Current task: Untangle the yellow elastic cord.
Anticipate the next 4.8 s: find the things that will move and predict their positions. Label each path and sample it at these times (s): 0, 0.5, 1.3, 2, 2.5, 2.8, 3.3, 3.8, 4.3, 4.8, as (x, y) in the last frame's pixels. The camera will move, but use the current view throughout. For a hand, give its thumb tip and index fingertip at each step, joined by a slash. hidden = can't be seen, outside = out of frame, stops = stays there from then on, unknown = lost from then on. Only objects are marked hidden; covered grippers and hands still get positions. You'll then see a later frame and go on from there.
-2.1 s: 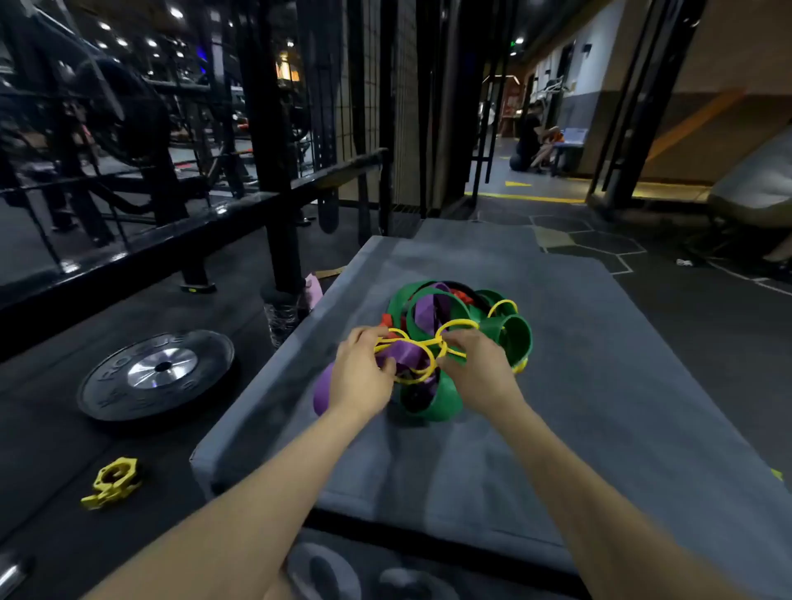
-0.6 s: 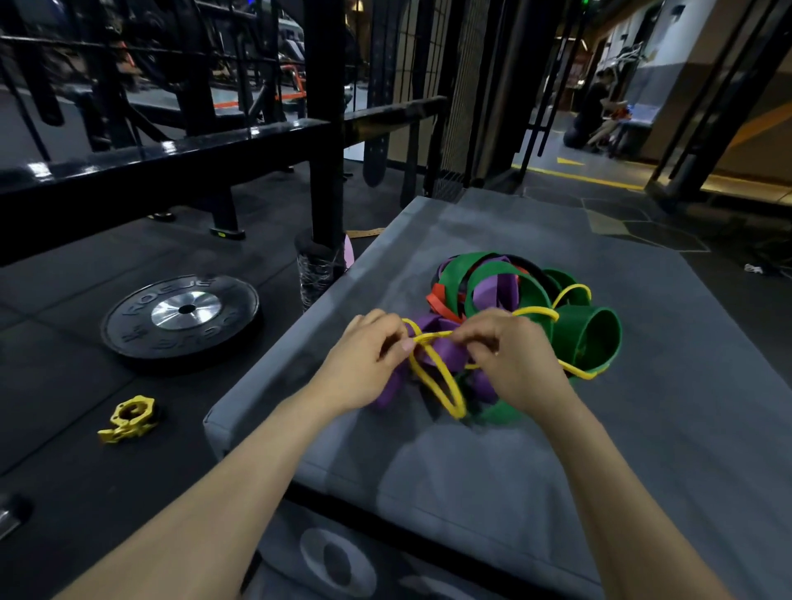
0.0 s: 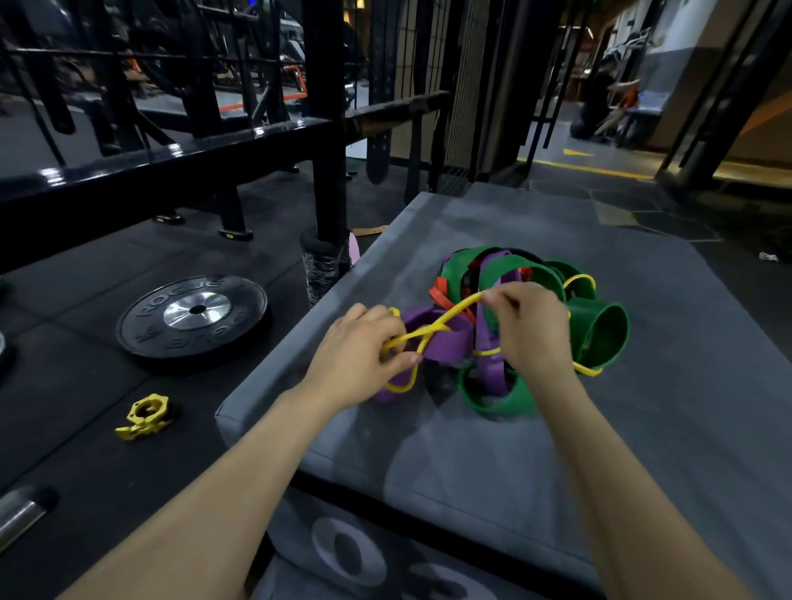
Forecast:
yellow elastic cord: (436, 328) (439, 297) (473, 327) (542, 295) (521, 332) (474, 367) (467, 359) (427, 374) (436, 333) (486, 354)
purple resistance band: (448, 340) (448, 340) (433, 342) (442, 322) (444, 348) (422, 355) (422, 355) (410, 357) (427, 272) (436, 346)
left hand: (423, 356)/(394, 351) (407, 332)/(380, 333) (419, 349)/(412, 312) (418, 324)/(415, 309) (423, 331)/(407, 296) (408, 338)/(393, 298) (395, 333)/(386, 332) (359, 368)/(369, 365) (361, 323)/(354, 331) (455, 316)/(454, 323)
right hand: (488, 289)/(484, 308) (515, 315)/(508, 304) (494, 351)/(488, 315) (588, 293)/(588, 303) (567, 348)/(560, 319) (500, 376)/(483, 361) (489, 380)/(478, 363) (429, 364)/(422, 347) (440, 253)/(453, 274) (526, 335)/(516, 336)

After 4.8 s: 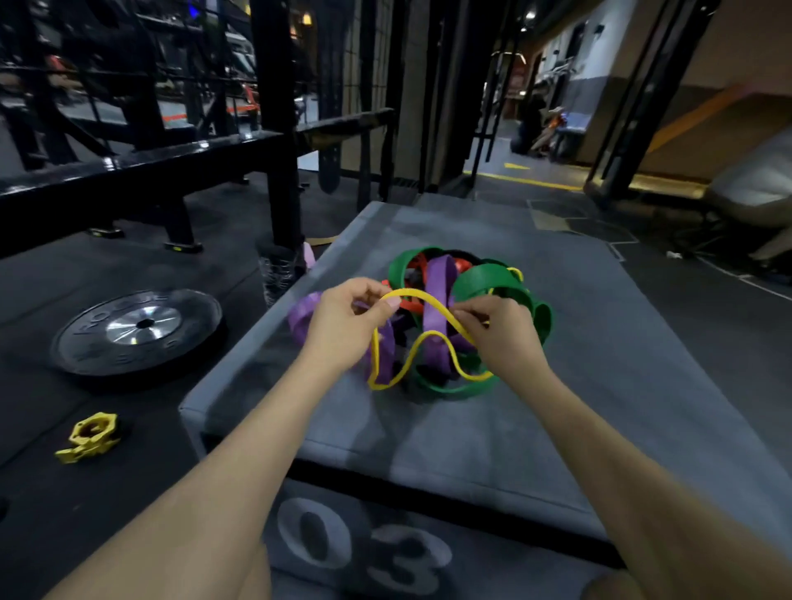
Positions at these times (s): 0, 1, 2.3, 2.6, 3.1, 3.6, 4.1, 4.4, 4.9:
yellow elastic cord: (427, 332) (504, 388) (514, 397) (511, 338) (481, 313) (473, 297) (495, 282) (521, 298) (522, 315)
green resistance band: (489, 297) (501, 306) (520, 360) (496, 359) (470, 349) (464, 338) (471, 332) (490, 337) (504, 363)
left hand: (397, 298)/(395, 302) (494, 297)/(476, 281) (509, 356)/(512, 353) (487, 305)/(486, 308) (445, 280)/(451, 290) (420, 258)/(431, 258) (455, 299)/(424, 289) (498, 303)/(498, 300) (508, 273)/(505, 293)
right hand: (456, 311)/(450, 314) (519, 330)/(524, 319) (550, 370)/(543, 353) (554, 350)/(544, 336) (490, 305)/(480, 293) (479, 318)/(492, 315) (491, 288)/(507, 297) (507, 280)/(523, 294) (521, 298)/(526, 298)

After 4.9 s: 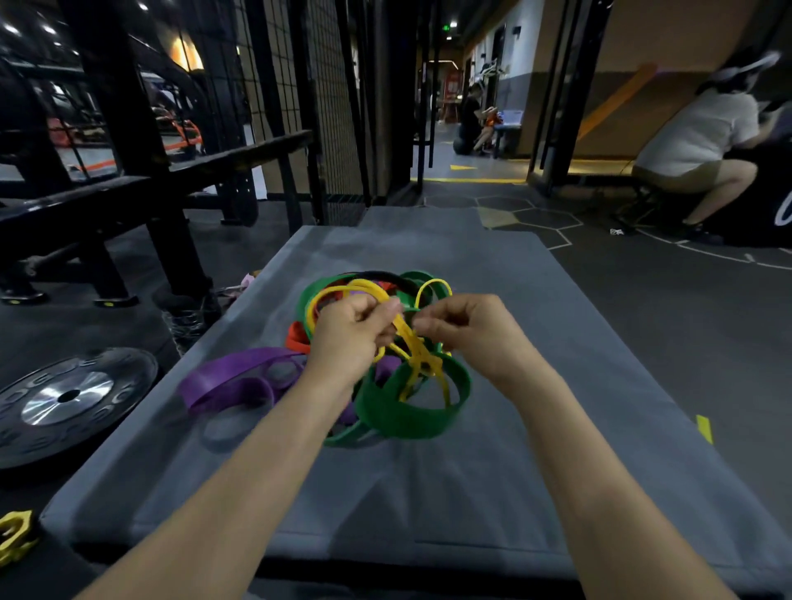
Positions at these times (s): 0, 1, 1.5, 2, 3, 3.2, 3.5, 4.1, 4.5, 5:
yellow elastic cord: (411, 344) (437, 290) (431, 295) (504, 331) (443, 338) (471, 333) (484, 327) (479, 342) (491, 355) (440, 377)
purple resistance band: (254, 377) (254, 377) (254, 377) (254, 377) (254, 377) (254, 377) (272, 359) (289, 360) (289, 360) (288, 348)
green resistance band: (408, 396) (397, 281) (367, 319) (422, 358) (425, 366) (432, 350) (397, 346) (431, 344) (444, 360) (378, 407)
red resistance band: (301, 332) (301, 332) (301, 332) (301, 332) (301, 332) (301, 332) (373, 260) (394, 276) stops
left hand: (396, 299)/(397, 320) (407, 343)/(406, 341) (385, 317)/(379, 305) (409, 335)/(406, 308) (392, 403)/(408, 346) (386, 369)/(413, 345) (340, 343)/(374, 327) (441, 335)/(421, 316) (440, 368)/(427, 345) (354, 403)/(354, 388)
right hand: (410, 325)/(412, 325) (459, 255)/(458, 267) (451, 242)/(454, 255) (532, 297)/(532, 309) (454, 347)/(457, 355) (490, 305)/(489, 307) (542, 264)/(541, 268) (506, 313)/(511, 317) (531, 334)/(539, 325) (507, 377)/(492, 377)

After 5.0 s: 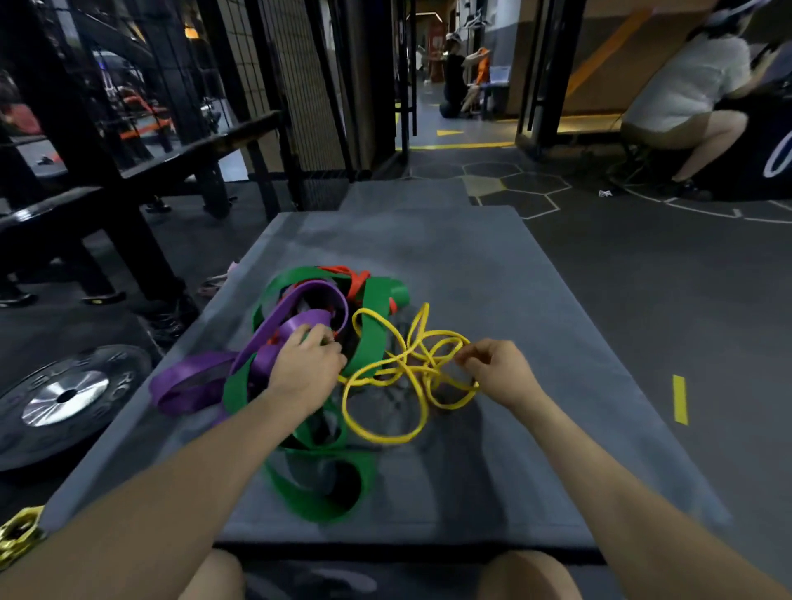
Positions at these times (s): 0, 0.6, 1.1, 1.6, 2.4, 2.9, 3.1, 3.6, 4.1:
yellow elastic cord: (406, 367) (413, 381) (446, 360) (476, 358) (452, 339) (447, 319) (446, 321) (483, 302) (476, 327)
purple resistance band: (254, 353) (261, 368) stops
green resistance band: (324, 414) (330, 424) (361, 448) (373, 428) stops
left hand: (326, 396)/(325, 383) (361, 363)/(374, 341) (408, 368)/(429, 353) (455, 346)/(454, 305) (469, 247)/(483, 262) (398, 169)/(413, 174) (409, 240)/(413, 241) (469, 303)/(463, 318) (399, 344)/(402, 343)
right hand: (470, 364)/(455, 365) (470, 374)/(480, 381) (533, 305)/(544, 300) (564, 286)/(567, 283) (536, 298)/(515, 272) (460, 320)/(456, 327) (534, 246)/(522, 265) (587, 206)/(573, 218) (633, 250)/(631, 253)

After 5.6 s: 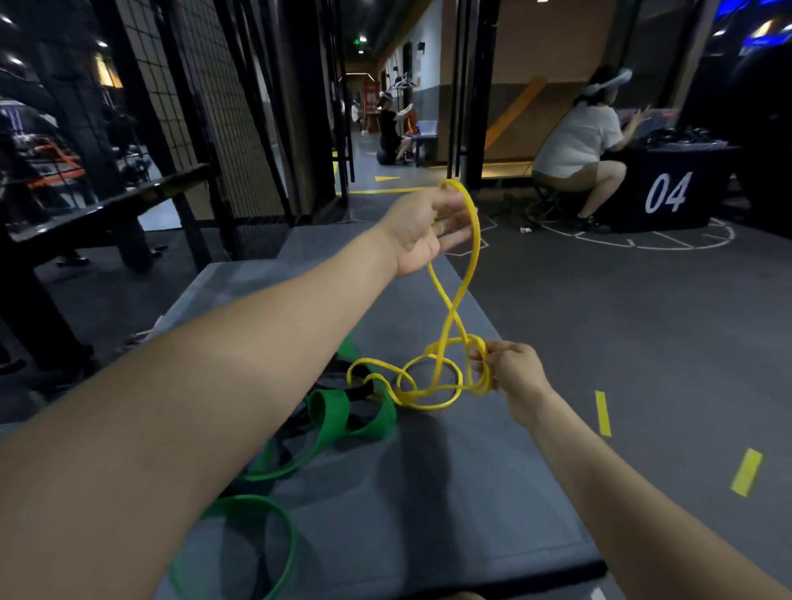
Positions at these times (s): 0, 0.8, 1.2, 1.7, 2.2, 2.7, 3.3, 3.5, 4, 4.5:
yellow elastic cord: (443, 346) (419, 380) (393, 331) (313, 274) (305, 327) (369, 332) (360, 357) (363, 371) (372, 387) (365, 411)
green resistance band: (309, 433) (309, 433) (305, 419) (257, 410) (253, 456) (310, 435) (287, 474) stops
left hand: (462, 200)/(467, 194) (382, 393)/(371, 394) (341, 298)/(337, 314) (271, 219)/(270, 248) (298, 301)/(272, 318) (300, 328)/(301, 340) (325, 339)/(324, 366) (283, 339)/(288, 356) (313, 342)/(322, 360) (331, 337)/(335, 357)
right hand: (490, 363)/(467, 355) (447, 370)/(448, 343) (409, 326)/(403, 315) (306, 285)/(328, 285) (279, 354)/(323, 374) (381, 350)/(388, 378) (348, 352)/(374, 379) (369, 341)/(368, 362) (391, 389)/(398, 400) (327, 349)/(330, 366)

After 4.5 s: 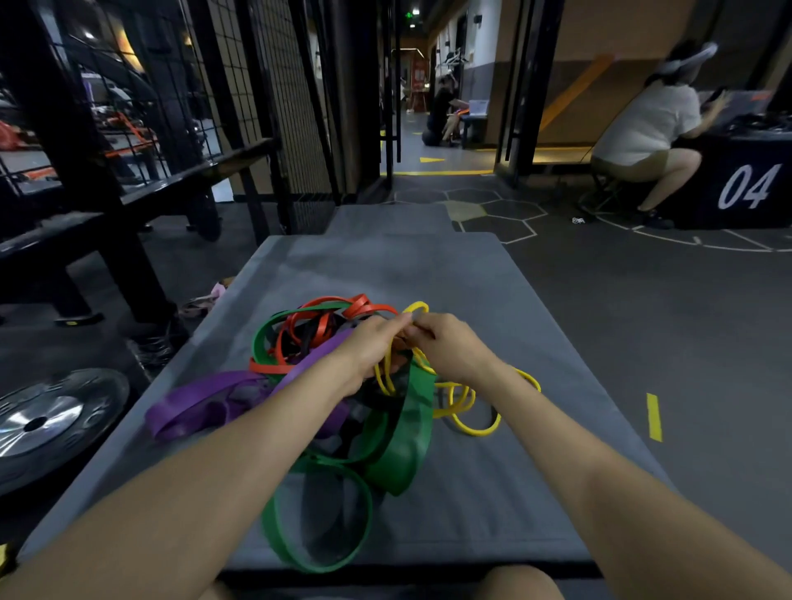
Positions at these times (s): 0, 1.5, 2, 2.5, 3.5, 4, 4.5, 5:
yellow elastic cord: (439, 386) (438, 379) (422, 299) (410, 350) (454, 411) (427, 415) (427, 419) (486, 370)
green resistance band: (390, 439) (390, 439) (390, 439) (390, 439) (397, 445) (365, 474) (352, 476) (375, 463)
left hand: (409, 312)/(413, 332) (384, 300)/(392, 317) (299, 286)/(310, 303) (342, 295)/(353, 312) (409, 360)/(395, 329) (405, 426)/(395, 386) (382, 425)/(379, 367) (409, 408)/(407, 343)
right hand: (406, 323)/(406, 340) (410, 313)/(423, 305) (530, 263)/(528, 278) (405, 340)/(416, 300) (478, 368)/(480, 379) (429, 434)/(440, 412) (429, 433)/(438, 408) (503, 358)/(508, 359)

